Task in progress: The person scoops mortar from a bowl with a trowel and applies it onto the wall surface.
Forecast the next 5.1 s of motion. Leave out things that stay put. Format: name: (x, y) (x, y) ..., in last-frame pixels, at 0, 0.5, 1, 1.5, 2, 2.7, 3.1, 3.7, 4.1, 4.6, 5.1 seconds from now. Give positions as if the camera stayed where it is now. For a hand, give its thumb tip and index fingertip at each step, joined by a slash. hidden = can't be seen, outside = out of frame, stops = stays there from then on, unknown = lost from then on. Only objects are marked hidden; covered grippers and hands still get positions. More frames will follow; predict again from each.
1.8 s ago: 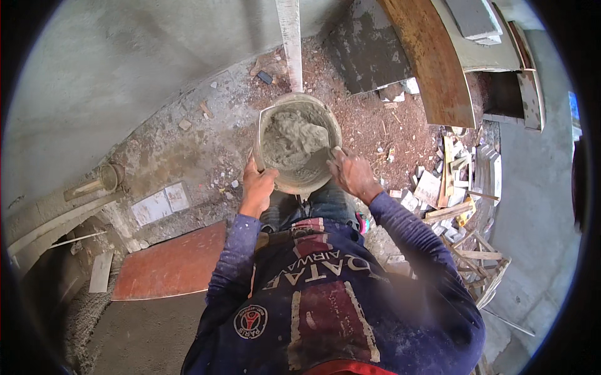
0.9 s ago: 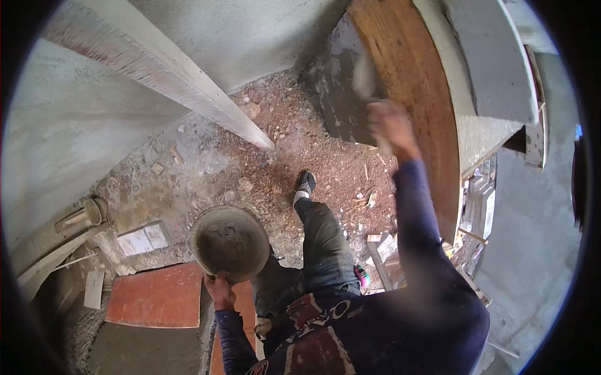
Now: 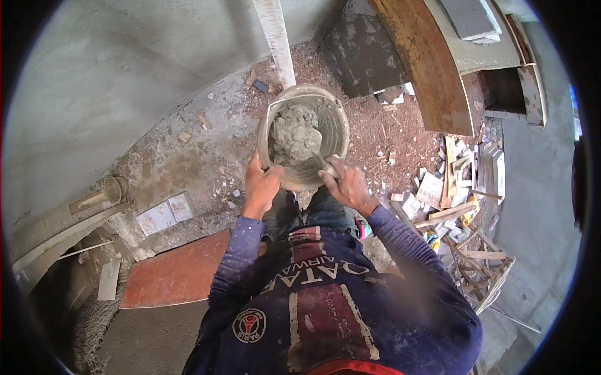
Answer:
round plastic mortar bucket: (303, 137) (294, 149) (272, 169) (297, 176) (316, 136) (293, 150) (297, 143) (293, 177) (327, 140) (302, 137) (300, 137)
wooden-handled mason's trowel: (313, 148) (310, 145) (283, 155) (342, 69) (319, 154) (313, 149) (322, 127) (345, 24) (347, 131) (318, 147) (318, 128)
left hand: (280, 168)/(273, 146) (271, 176)/(264, 157) (260, 200)/(247, 187) (294, 206)/(285, 196) (308, 162)/(296, 135) (272, 177)/(266, 161) (273, 173)/(264, 158) (285, 202)/(275, 194) (319, 165)/(310, 148) (281, 169)/(273, 149) (279, 168)/(269, 151)
right hand: (321, 175)/(324, 162) (328, 173)/(331, 159) (321, 162)/(314, 148) (368, 91)/(366, 87) (332, 168)/(332, 157) (332, 170)/(333, 158) (345, 153)/(345, 139) (361, 44)/(359, 45) (361, 148)/(363, 143) (335, 175)/(338, 162) (338, 156)/(341, 143)

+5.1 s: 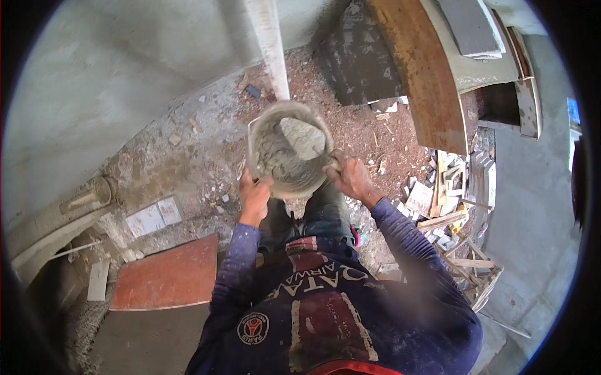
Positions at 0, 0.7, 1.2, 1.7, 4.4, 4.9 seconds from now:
round plastic mortar bucket: (290, 150) (279, 188) (307, 147) (231, 185) hidden hidden
wooden-handled mason's trowel: (309, 142) (336, 31) (330, 144) outside (294, 37) (288, 53)
left hand: (268, 180)/(259, 162) (276, 216)/(270, 207) (286, 175)/(278, 156) (215, 216)/(220, 208) unknown
right hand: (328, 171)/(331, 157) (348, 54)/(350, 54) (362, 166)/(363, 159) outside (290, 47)/(292, 51) (280, 60)/(279, 66)

